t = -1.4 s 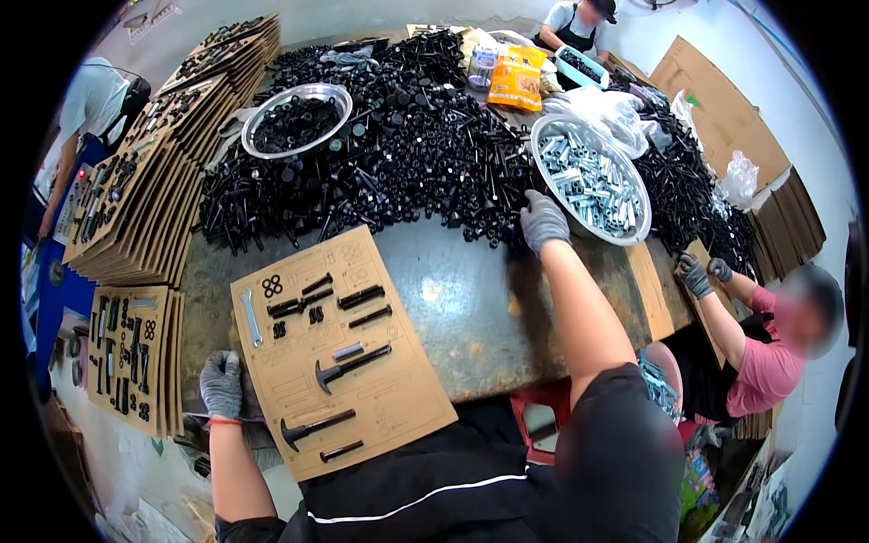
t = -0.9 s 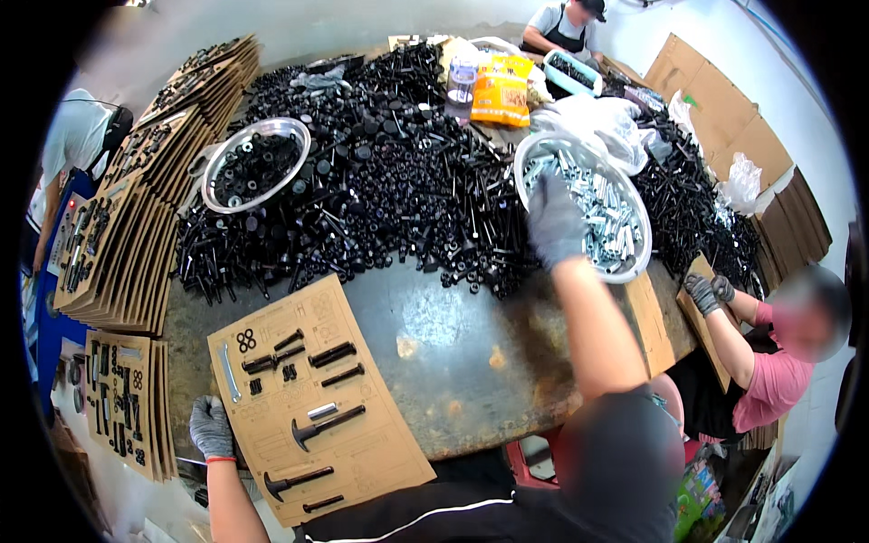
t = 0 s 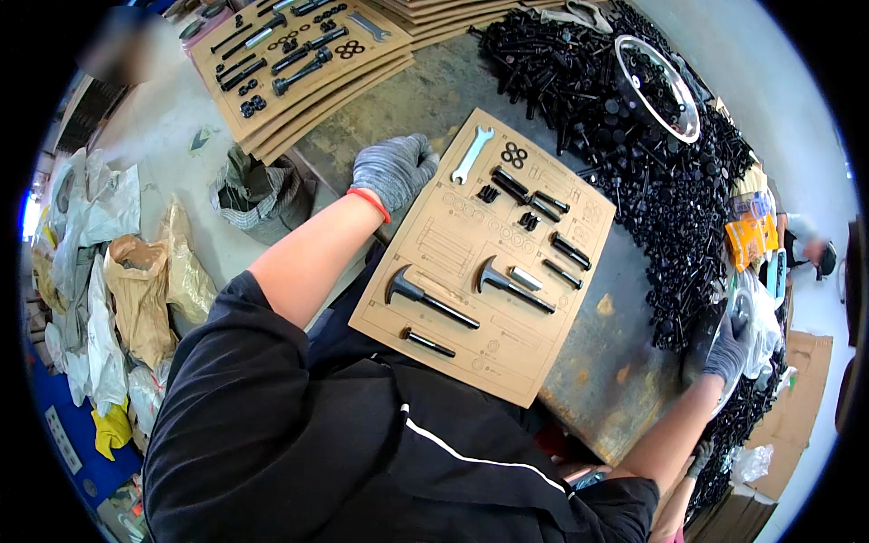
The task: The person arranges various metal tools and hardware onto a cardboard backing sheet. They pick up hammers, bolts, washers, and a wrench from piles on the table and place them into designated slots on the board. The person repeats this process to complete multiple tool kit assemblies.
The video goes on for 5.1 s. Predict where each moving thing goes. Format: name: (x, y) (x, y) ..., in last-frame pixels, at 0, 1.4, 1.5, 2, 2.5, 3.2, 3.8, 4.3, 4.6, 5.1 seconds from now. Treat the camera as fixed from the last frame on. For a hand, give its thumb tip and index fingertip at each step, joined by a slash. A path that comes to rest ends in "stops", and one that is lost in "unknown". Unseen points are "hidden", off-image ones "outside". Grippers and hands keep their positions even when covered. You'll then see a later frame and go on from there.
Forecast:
left hand: (432, 158)/(419, 156) (497, 185)/(501, 166) (518, 195)/(524, 177) (511, 194)/(510, 184) (564, 131)/(578, 122) (533, 178)/(530, 160) (528, 181)/(528, 156) (529, 178)/(523, 162) (529, 181)/(539, 158) (476, 136)/(474, 111)
right hand: (726, 312)/(733, 308) (576, 245)/(581, 223) (562, 222)/(565, 196) (555, 224)/(550, 205) (592, 167)/(596, 151) (586, 163)/(594, 157) (573, 203)/(575, 191) (572, 203)/(581, 188) (569, 209)/(579, 189) (660, 97)/(663, 85)

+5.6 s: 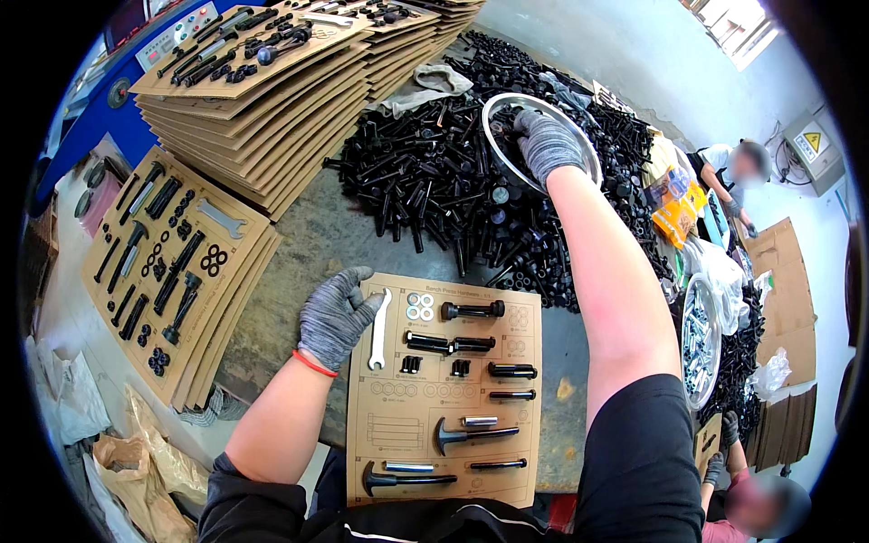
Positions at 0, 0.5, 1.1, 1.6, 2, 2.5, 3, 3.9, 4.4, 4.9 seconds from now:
left hand: (383, 300)/(369, 277) (384, 299)/(370, 278) (382, 302)/(371, 282) (382, 299)/(374, 279) (404, 380)/(411, 353) (424, 416)/(434, 391) (422, 414)/(431, 387) (427, 417)/(432, 385) (421, 408)/(419, 386) (417, 406)/(415, 383)
right hand: (525, 142)/(522, 126) (525, 140)/(519, 122) (521, 145)/(519, 131) (537, 136)/(538, 124) (449, 394)/(450, 382) (466, 420)/(470, 393) (460, 424)/(465, 390) (534, 147)/(539, 134) (548, 195)/(557, 196) (471, 391)/(478, 382)

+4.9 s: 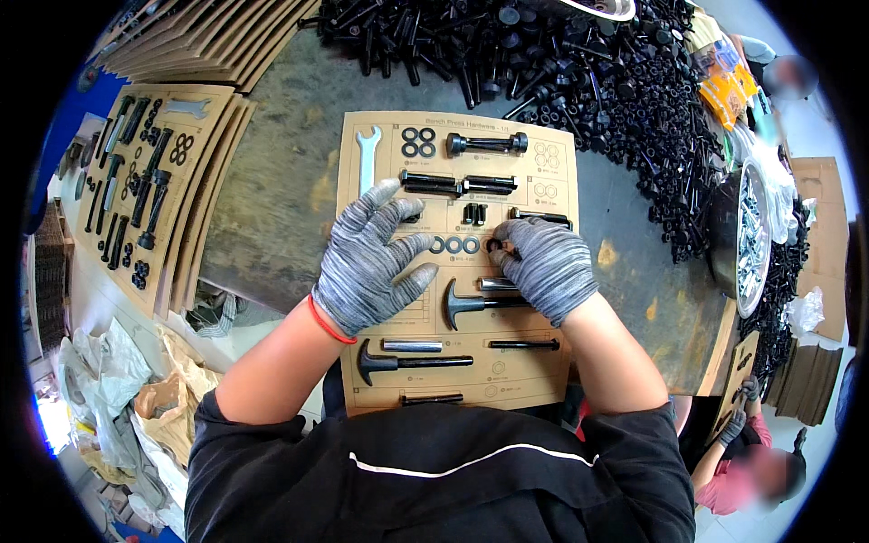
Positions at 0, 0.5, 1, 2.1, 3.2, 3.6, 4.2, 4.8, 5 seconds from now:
pair of black bolts: hidden hidden hidden hidden (615, 302) (453, 332) (395, 317) stops
left hand: (424, 270)/(420, 240) (391, 77)/(366, 57) (405, 56)/(373, 60) (350, 12)/(331, 10) (365, 309)/(358, 294) (378, 325)/(361, 265) (386, 312)/(380, 274) (365, 271)/(336, 220) (342, 250)/(320, 213)
right hand: (493, 252)/(502, 242) (502, 116)/(506, 90) (466, 55)/(471, 50) (440, 4)/outside (612, 310)/(621, 311) (486, 327)/(488, 312) (441, 312)/(446, 280) (553, 301)/(574, 272) (541, 315)/(562, 281)

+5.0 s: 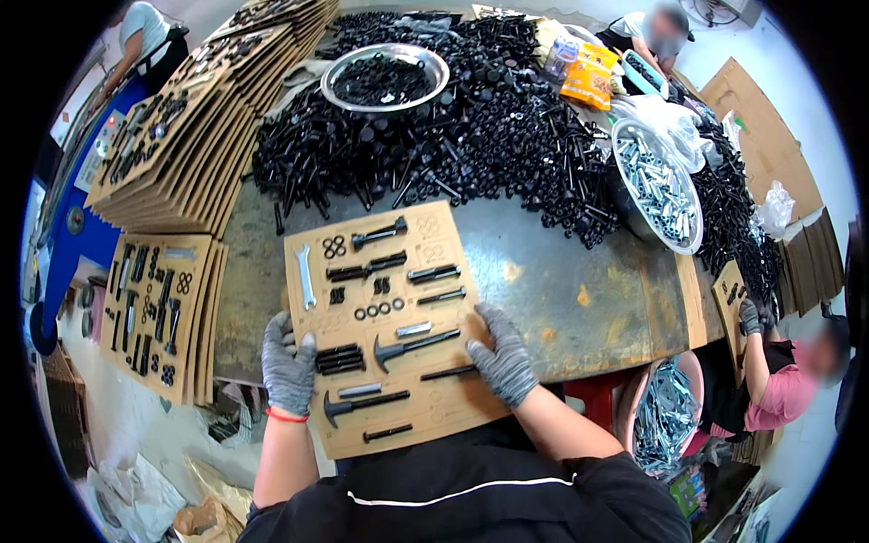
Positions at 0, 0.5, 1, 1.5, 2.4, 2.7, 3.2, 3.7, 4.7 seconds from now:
bunch of black nuts: hidden hidden hidden hidden (524, 259) (523, 260) (523, 268) (507, 283) (411, 228)
left hand: (310, 336)/(289, 314) (281, 320)/(268, 309) (277, 321)/(268, 315) (277, 318)/(268, 313) (499, 313)/(494, 299) (526, 271)/(517, 255) (505, 256)/(504, 246) (510, 295)/(499, 276) (415, 241)/(406, 217)
right hand: (473, 339)/(481, 307) (492, 129)/(520, 105) (489, 136)/(495, 130) (519, 247)/(523, 233) (530, 273)/(529, 258) (528, 270)/(530, 259) (541, 270)/(534, 261) (537, 287)/(532, 272) (452, 251)/(457, 238)

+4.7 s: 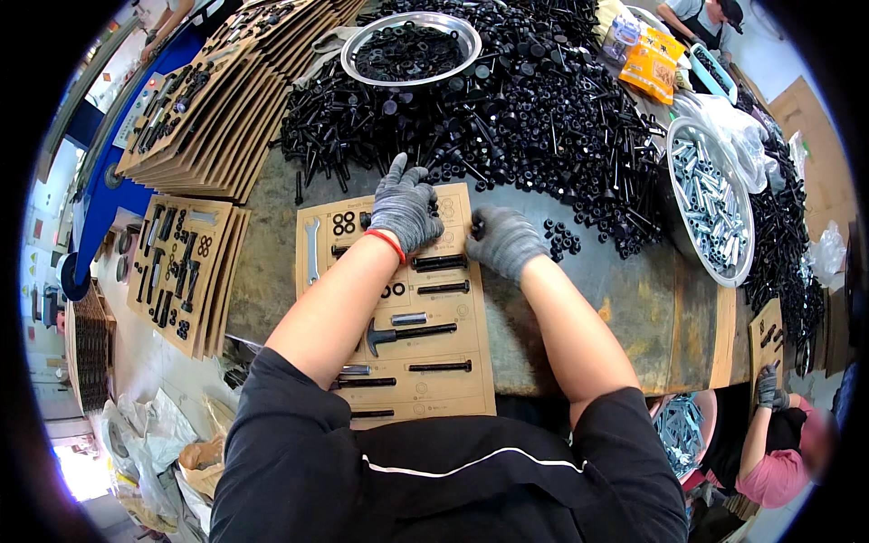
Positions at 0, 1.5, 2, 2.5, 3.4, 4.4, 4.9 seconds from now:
bunch of black hex nuts: hidden hidden hidden (556, 259) (327, 299) stops
left hand: (434, 223)/(429, 196) (543, 264)/(534, 242) (545, 259)/(525, 245) (549, 272)/(548, 256) (330, 303)/(328, 291) (299, 304)/(286, 284) (292, 293)/(286, 284)
right hand: (472, 239)/(481, 224) (574, 254)/(577, 237) (579, 251)/(584, 242) (572, 266)/(571, 254) (419, 291)/(417, 276) (469, 260)/(478, 237) (557, 243)/(566, 240)

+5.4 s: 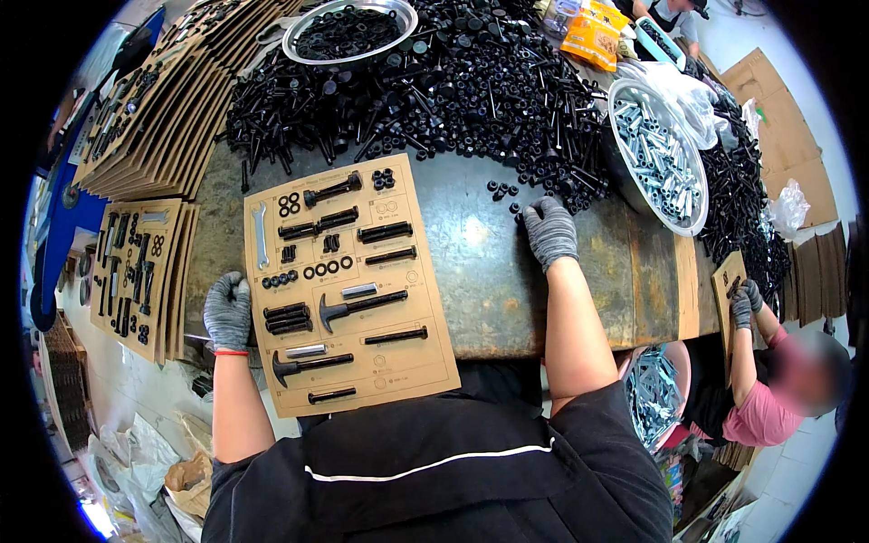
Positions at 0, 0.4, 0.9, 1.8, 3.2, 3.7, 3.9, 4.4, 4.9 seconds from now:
pair of small black nuts: (530, 206) (439, 201) (386, 207) stops
black lock nut: hidden hidden hidden (506, 209) (486, 272) (485, 279) (449, 274) (420, 272) (410, 275)
right hand: (520, 210)/(528, 209) (444, 205)/(446, 191) (428, 192)/(426, 178) (514, 219)/(505, 199) (487, 278)/(490, 261) (484, 283)/(485, 268) (451, 278)/(453, 266) (433, 277)/(434, 262) (391, 363)/(386, 347)

